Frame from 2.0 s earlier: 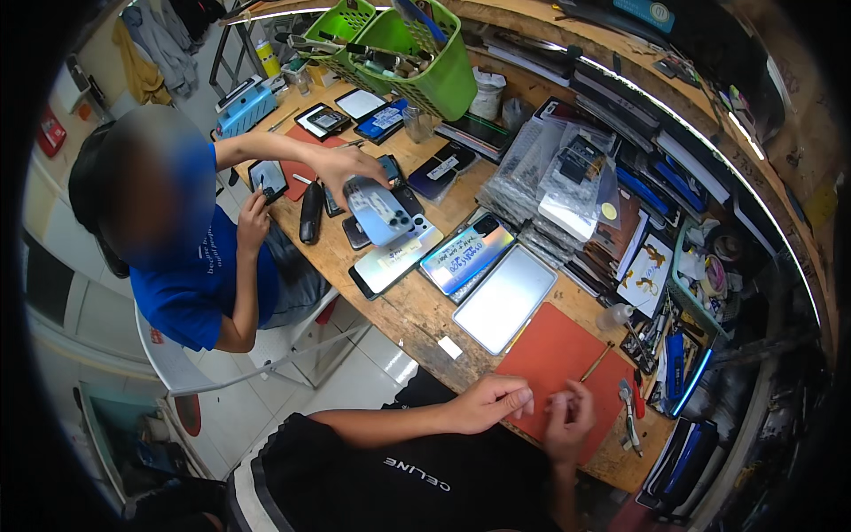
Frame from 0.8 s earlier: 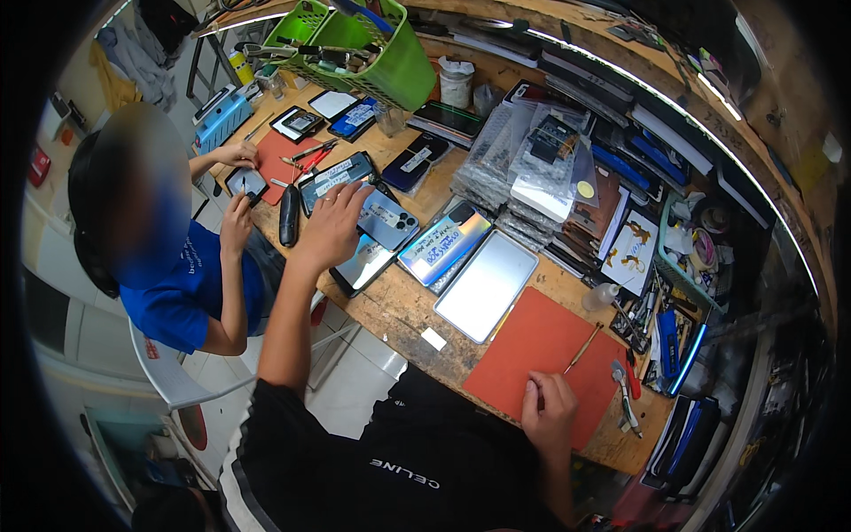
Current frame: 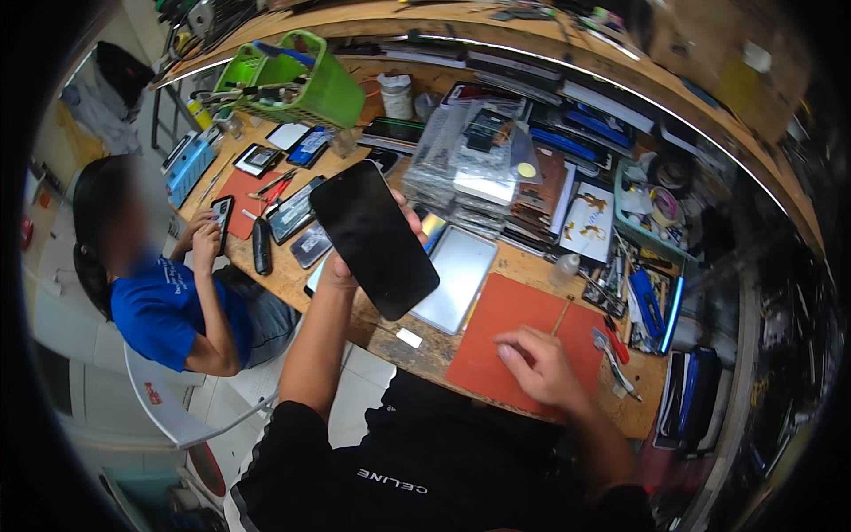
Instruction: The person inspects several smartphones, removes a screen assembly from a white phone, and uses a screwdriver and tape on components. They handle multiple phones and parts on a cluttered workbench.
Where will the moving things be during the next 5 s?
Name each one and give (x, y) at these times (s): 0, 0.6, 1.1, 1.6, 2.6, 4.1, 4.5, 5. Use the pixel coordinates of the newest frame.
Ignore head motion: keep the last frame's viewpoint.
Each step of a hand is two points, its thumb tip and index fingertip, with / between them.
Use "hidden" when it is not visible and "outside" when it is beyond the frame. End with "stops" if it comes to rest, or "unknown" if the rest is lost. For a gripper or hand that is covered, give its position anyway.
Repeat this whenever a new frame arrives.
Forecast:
blue iPhone with handwritten labels: (375, 239) (527, 267) (540, 267) (525, 276) (528, 262) stops
left hand: (337, 275)/(404, 195) (469, 223)/(553, 246) (499, 237)/(520, 229) (502, 222)/(519, 235) (453, 226)/(478, 213) (445, 226)/(483, 218) stops
right hand: (504, 352)/(499, 342) (516, 336)/(514, 306) (572, 293)/(514, 288) (542, 304)/(507, 306) (557, 301)/(574, 251) (547, 307)/(578, 248) stops

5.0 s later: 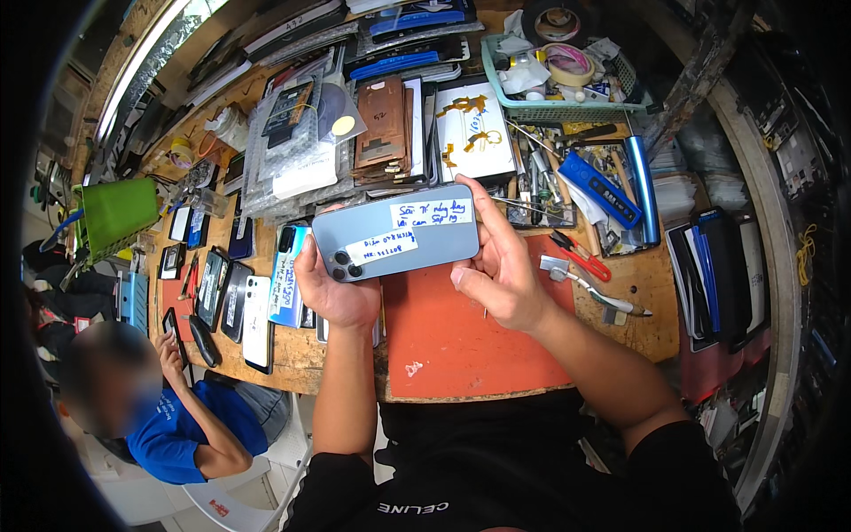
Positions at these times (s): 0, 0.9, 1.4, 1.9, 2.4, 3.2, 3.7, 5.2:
blue iPhone with handwritten labels: (396, 233) (396, 233) (396, 233) (395, 233) (399, 234) (394, 261) (378, 257) (390, 260)
left hand: (295, 243)/(336, 205) (298, 242)/(337, 205) (295, 243)/(337, 203) (296, 242)/(337, 205) (292, 243)/(342, 205) (314, 235)/(378, 192) (291, 231)/(375, 182) (303, 230)/(365, 178)
right hand: (460, 273)/(460, 177) (459, 271)/(459, 177) (459, 272)/(459, 179) (458, 270)/(458, 180) (461, 236)/(460, 185) (430, 298)/(419, 233) (427, 319)/(425, 241) (446, 310)/(416, 266)

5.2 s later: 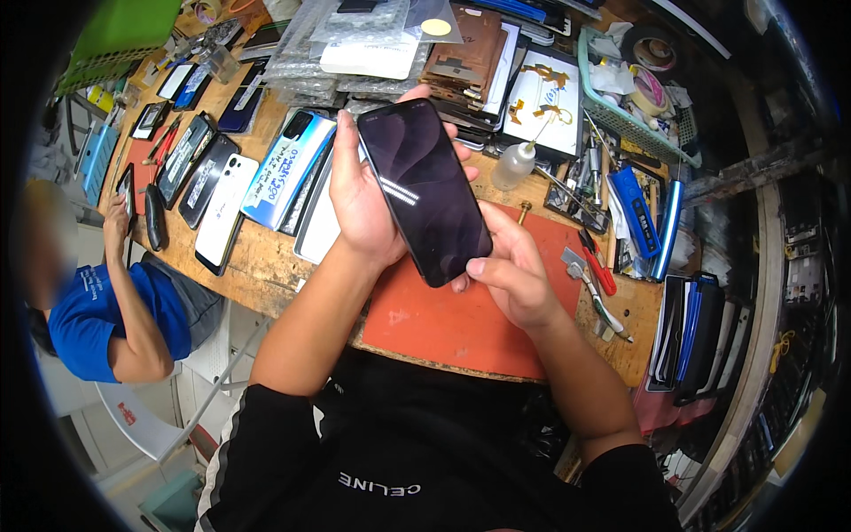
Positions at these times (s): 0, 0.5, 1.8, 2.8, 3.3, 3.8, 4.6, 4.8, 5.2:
blue iPhone with handwritten labels: (424, 189) (419, 188) (409, 182) (411, 187) (407, 181) (402, 181) (444, 210) stops
left hand: (334, 117)/(430, 91) (324, 113)/(424, 81) (325, 106)/(418, 73) (326, 110)/(426, 78) (327, 108)/(413, 74) (320, 106)/(413, 68) (377, 122)/(475, 111) (368, 122)/(472, 106) (363, 122)/(466, 106)
right hand: (469, 266)/(444, 207) (462, 278)/(438, 209) (506, 237)/(509, 249) (519, 219)/(512, 251) (529, 222)/(515, 254) (525, 218)/(527, 246) (431, 295)/(432, 226) (456, 265)/(474, 191) (455, 283)/(466, 214)

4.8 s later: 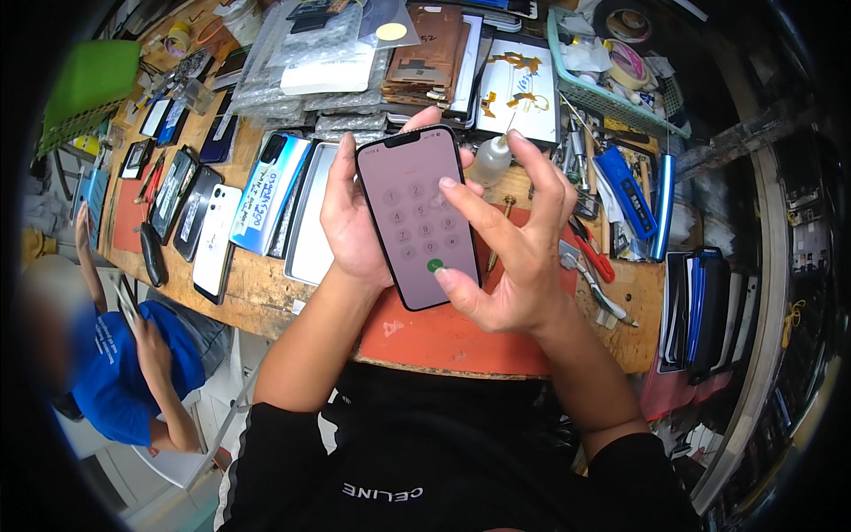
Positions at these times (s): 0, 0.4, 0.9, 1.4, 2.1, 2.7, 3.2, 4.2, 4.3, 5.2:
blue iPhone with handwritten labels: (418, 217) (416, 216) (394, 203) (386, 199) (413, 218) (356, 186) (389, 211) (431, 161) (455, 162) (184, 172)
left hand: (335, 139)/(438, 106) (330, 139)/(433, 108) (300, 138)/(398, 92) (293, 136)/(388, 88) (331, 143)/(437, 121) (263, 141)/(346, 84) (282, 154)/(394, 97) (354, 135)/(392, 119) (395, 149)/(427, 106) (198, 187)/(167, 166)
right hand: (440, 272)/(449, 194) (441, 289)/(444, 219) (431, 330)/(415, 262) (428, 325)/(414, 252) (423, 306)/(417, 228) (431, 279)/(440, 226) (445, 238)/(450, 210) (492, 205)/(456, 197) (513, 193)/(468, 190) (441, 251)/(440, 249)

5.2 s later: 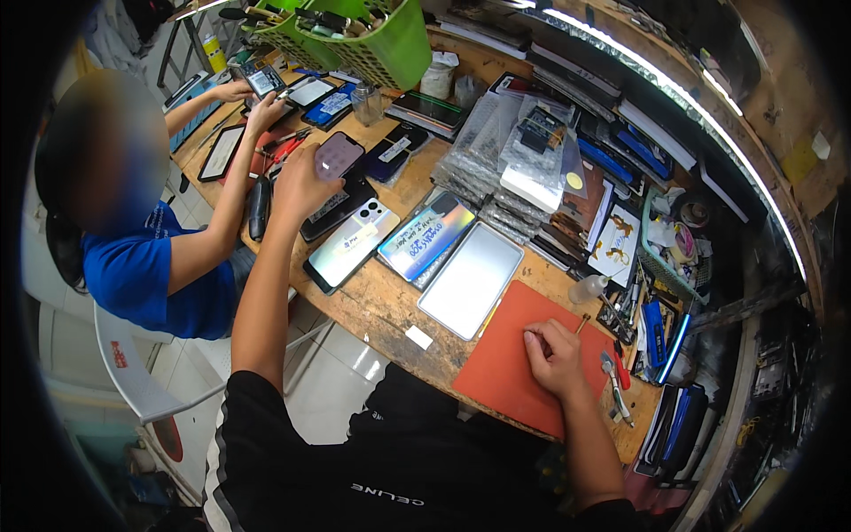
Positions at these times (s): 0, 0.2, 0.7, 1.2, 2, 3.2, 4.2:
blue iPhone with handwritten labels: (328, 161) (337, 151) (340, 151) (350, 147) (373, 162) stops
white phone body: (351, 245) (351, 245) (351, 245) (351, 245) (351, 245) (351, 238) (378, 238)
left hand: (338, 183)/(315, 145) (345, 173)/(328, 142) (347, 172)/(335, 143) (357, 166)/(347, 135) (307, 171)/(298, 151) (355, 267)/(337, 223) (357, 269)/(378, 254)

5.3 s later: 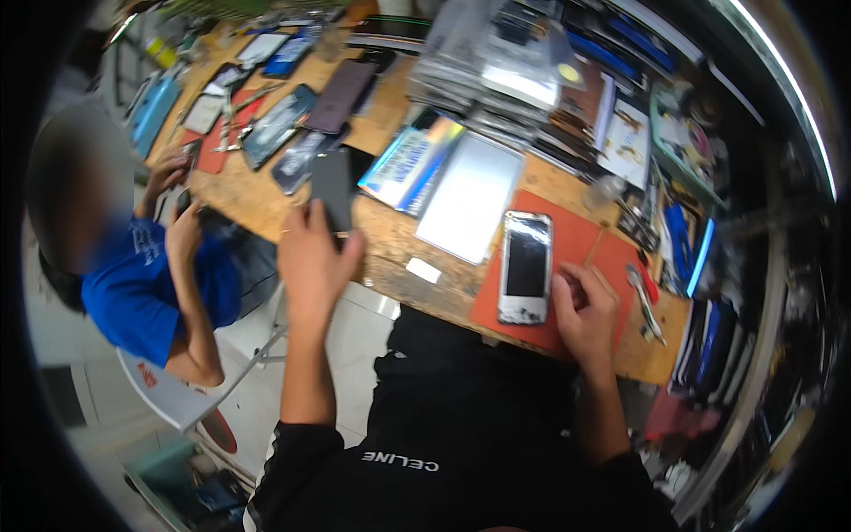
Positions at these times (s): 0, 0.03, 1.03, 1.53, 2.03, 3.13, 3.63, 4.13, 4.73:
black screen assembly with orange flex cable: (332, 194) (329, 194) (662, 200) (651, 203) (652, 201) (641, 199) (582, 165) (593, 177) (598, 180)
left hand: (354, 230)/(314, 204) (345, 229)/(313, 204) (614, 161)/(616, 161) (607, 206)/(610, 178) (607, 211)/(611, 178) (601, 210)/(596, 167) (575, 158)/(593, 139) (547, 148)/(607, 156) (535, 148)/(624, 192)
right hand: (559, 278)/(563, 265) (565, 276)/(569, 264) (656, 228)/(641, 248) (658, 233)/(642, 254) (657, 232)/(637, 249) (638, 239)/(626, 249) (617, 246)/(604, 240) (612, 253)/(592, 259) (612, 251)/(593, 262)

